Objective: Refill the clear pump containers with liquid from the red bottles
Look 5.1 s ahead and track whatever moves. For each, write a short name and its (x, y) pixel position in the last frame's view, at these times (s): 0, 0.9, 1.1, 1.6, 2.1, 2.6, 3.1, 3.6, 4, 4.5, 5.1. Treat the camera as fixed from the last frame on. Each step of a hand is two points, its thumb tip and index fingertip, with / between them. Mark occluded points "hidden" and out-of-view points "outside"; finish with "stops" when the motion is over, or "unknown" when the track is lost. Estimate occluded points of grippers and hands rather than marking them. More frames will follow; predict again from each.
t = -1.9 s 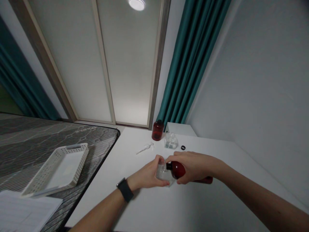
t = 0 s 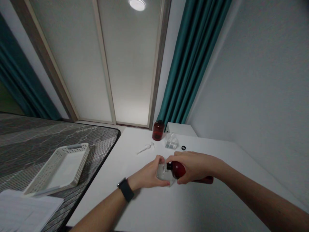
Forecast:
left hand: (170, 185)/(165, 166) (170, 186)/(165, 166) (170, 186)/(165, 165) (169, 186)/(165, 165) (169, 186)/(165, 166) (170, 186)/(165, 165) (166, 183)/(165, 163) (161, 183)/(161, 164) stops

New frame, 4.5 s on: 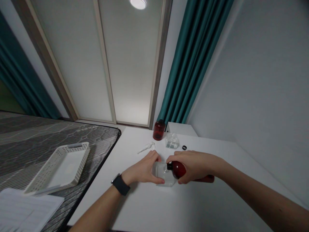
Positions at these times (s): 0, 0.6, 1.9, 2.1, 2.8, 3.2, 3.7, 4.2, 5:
left hand: (163, 184)/(161, 165) (163, 184)/(161, 165) (163, 184)/(161, 165) (163, 184)/(162, 165) (162, 184)/(162, 165) (162, 184)/(162, 165) (162, 186)/(161, 164) (161, 185)/(161, 164) (156, 183)/(158, 164)

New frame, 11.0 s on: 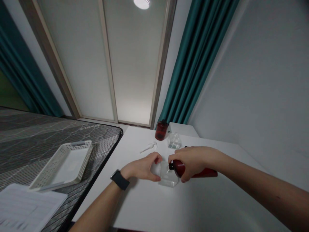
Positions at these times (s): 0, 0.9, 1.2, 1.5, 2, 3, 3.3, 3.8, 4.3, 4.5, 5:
red bottle with open black neck: (193, 167) (193, 166) (193, 166) (193, 166) (194, 169) (183, 162) (181, 159) (180, 157) (179, 157) (180, 158) (182, 159)
left hand: (158, 182)/(161, 164) (159, 181)/(161, 164) (159, 181)/(161, 164) (159, 180)/(162, 164) (160, 182)/(162, 164) (159, 174)/(162, 160) (156, 171)/(160, 158) (155, 169)/(160, 156) (145, 146)/(145, 143) (146, 148)/(145, 146) (148, 149)/(147, 147)
right hand: (185, 185)/(175, 170) (185, 183)/(174, 169) (186, 183)/(173, 169) (186, 183)/(174, 168) (187, 184)/(174, 168) (178, 170)/(174, 150) (176, 159)/(181, 143) (175, 159)/(181, 145) (175, 160)/(182, 146) (177, 160)/(183, 146) (178, 159)/(185, 146)

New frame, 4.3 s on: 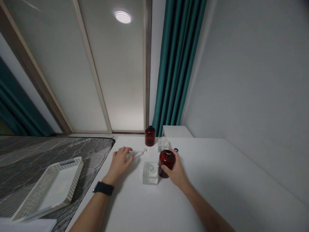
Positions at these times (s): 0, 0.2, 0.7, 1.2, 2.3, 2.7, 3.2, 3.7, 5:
red bottle with open black neck: (167, 163) (167, 164) (169, 164) (180, 160) (187, 155) stops
white pump head with tube: (140, 154) (140, 154) (140, 154) (141, 151) (147, 154) (148, 156) (158, 153) (164, 158) (154, 162)
left hand: (133, 156)/(133, 153) (135, 158)/(134, 156) (137, 158)/(136, 156) (138, 153)/(138, 153) (143, 157)/(144, 157) (145, 158)/(145, 158) (143, 158)/(147, 156) (148, 174)/(148, 163) (146, 180)/(149, 165)
right hand: (163, 166)/(169, 150) (164, 166)/(170, 150) (166, 165)/(172, 150) (183, 152)/(186, 146) (178, 161)/(176, 153) (152, 157)/(152, 146) (163, 152)/(165, 143) (164, 158)/(169, 144) (155, 167)/(155, 150)

